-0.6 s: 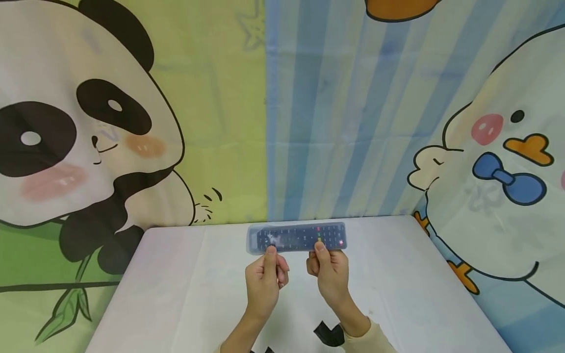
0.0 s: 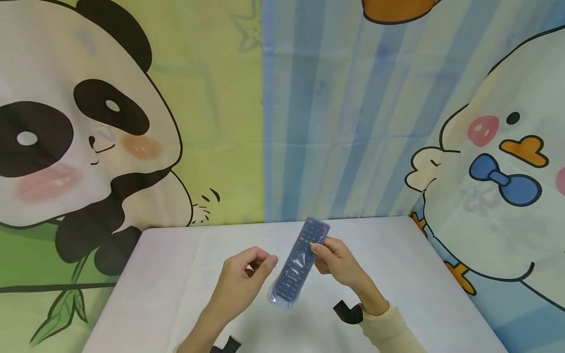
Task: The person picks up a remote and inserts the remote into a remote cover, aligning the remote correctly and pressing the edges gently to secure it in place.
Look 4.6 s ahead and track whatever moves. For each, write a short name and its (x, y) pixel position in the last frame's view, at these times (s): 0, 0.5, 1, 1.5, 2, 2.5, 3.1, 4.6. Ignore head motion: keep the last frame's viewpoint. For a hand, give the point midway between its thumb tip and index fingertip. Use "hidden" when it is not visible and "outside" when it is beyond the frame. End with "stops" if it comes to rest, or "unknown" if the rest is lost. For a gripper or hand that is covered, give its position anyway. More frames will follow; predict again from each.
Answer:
black remote control: (300, 262) (302, 272) (294, 276) (290, 278) (285, 273) (282, 276) (273, 271) (278, 285)
translucent silicone remote cover: (298, 265) (302, 276) (294, 281) (290, 282) (285, 273) (281, 272) (273, 274) (278, 289)
left hand: (275, 269) (284, 281) (279, 284) (274, 288) (275, 276) (281, 277) (276, 270) (281, 274)
right hand: (309, 254) (300, 252) (292, 252) (286, 255) (283, 246) (276, 258) (289, 272) (290, 271)

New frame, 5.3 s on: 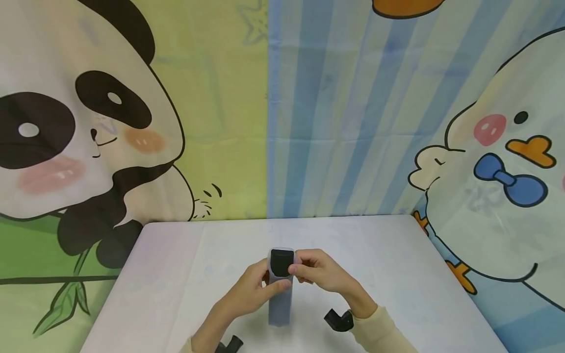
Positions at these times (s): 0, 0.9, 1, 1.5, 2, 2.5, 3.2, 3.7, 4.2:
black remote control: (281, 285) (282, 283) (282, 283) (284, 285) (282, 287) (278, 292) (278, 302) (271, 302) (269, 295)
translucent silicone remote cover: (280, 289) (282, 286) (282, 287) (283, 289) (281, 291) (276, 296) (277, 305) (269, 305) (268, 298)
left hand: (287, 276) (287, 270) (288, 270) (293, 277) (289, 285) (285, 297) (285, 309) (280, 303) (275, 295)
right hand: (294, 274) (293, 264) (296, 263) (297, 273) (299, 280) (295, 286) (291, 297) (295, 293) (299, 269)

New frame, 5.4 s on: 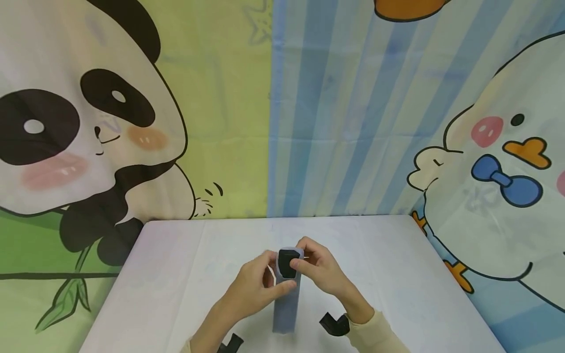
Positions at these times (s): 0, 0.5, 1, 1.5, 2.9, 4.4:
black remote control: (287, 289) (291, 295) (294, 303) (293, 306) (270, 303) (272, 303)
translucent silicone remote cover: (286, 292) (291, 297) (294, 304) (293, 306) (270, 303) (272, 303)
left hand: (286, 277) (282, 284) (277, 284) (270, 278) (271, 265) (280, 298)
right hand: (291, 264) (293, 265) (295, 267) (291, 271) (289, 272) (294, 276)

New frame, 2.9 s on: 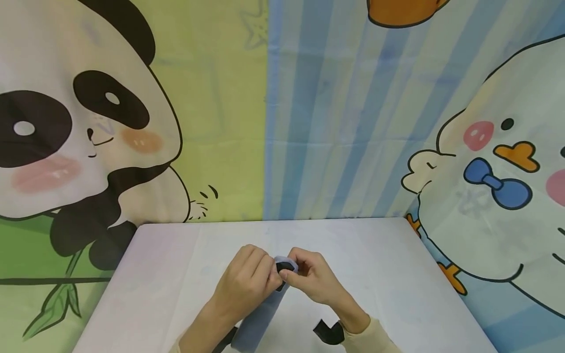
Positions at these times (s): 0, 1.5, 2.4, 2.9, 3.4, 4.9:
black remote control: (265, 307) (268, 307) (271, 294) (282, 287) (282, 298) (276, 302)
translucent silicone remote cover: (265, 307) (268, 307) (271, 294) (282, 287) (282, 298) (276, 302)
left hand: (266, 268) (275, 301) (281, 287) (290, 275) (290, 286) (260, 281)
right hand: (284, 275) (289, 279) (279, 263) (280, 257) (287, 268) (275, 274)

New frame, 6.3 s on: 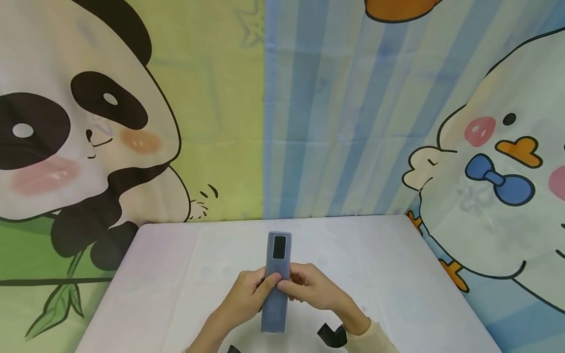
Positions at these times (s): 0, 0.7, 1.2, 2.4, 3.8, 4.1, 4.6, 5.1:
black remote control: (276, 282) (271, 290) (264, 278) (261, 284) (272, 281) (272, 276) (275, 272) (276, 268)
translucent silicone remote cover: (276, 282) (271, 290) (264, 278) (261, 284) (272, 281) (272, 276) (275, 272) (276, 268)
left hand: (275, 284) (264, 270) (260, 258) (258, 260) (262, 285) (263, 281) (265, 278) (265, 275)
right hand: (275, 284) (277, 293) (272, 288) (274, 299) (280, 289) (279, 287) (277, 281) (279, 273)

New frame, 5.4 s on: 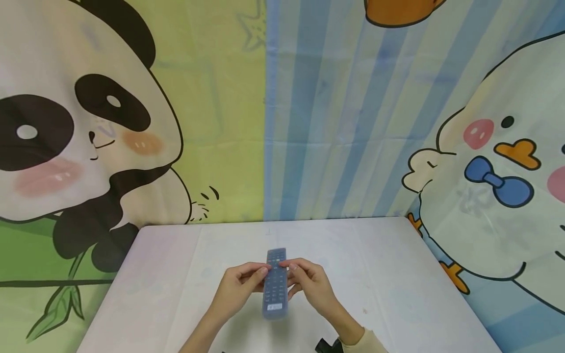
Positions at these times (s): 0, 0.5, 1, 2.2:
black remote control: (276, 280) (278, 270) (282, 262) (284, 273)
translucent silicone remote cover: (276, 280) (278, 270) (282, 262) (284, 273)
left hand: (266, 272) (267, 263) (274, 256) (276, 268)

